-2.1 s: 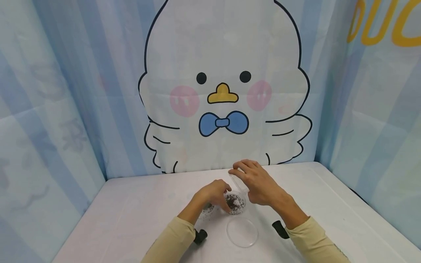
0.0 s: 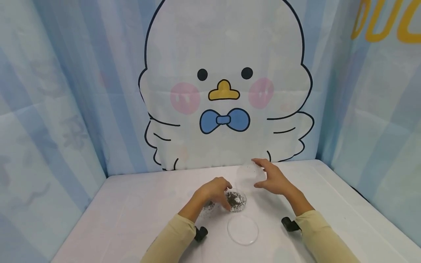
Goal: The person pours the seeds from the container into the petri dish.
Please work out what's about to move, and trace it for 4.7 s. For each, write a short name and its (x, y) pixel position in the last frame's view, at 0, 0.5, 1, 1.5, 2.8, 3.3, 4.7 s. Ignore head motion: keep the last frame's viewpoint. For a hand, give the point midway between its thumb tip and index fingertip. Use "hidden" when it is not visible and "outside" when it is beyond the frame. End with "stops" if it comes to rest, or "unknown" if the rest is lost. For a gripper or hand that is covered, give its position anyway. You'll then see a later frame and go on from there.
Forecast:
clear round petri dish lid: (243, 229) (243, 229) (243, 229) (243, 227) (262, 203) (263, 194) (235, 195)
right hand: (254, 172) (262, 172) (262, 170) (246, 219) (262, 201) (261, 189) (244, 196)

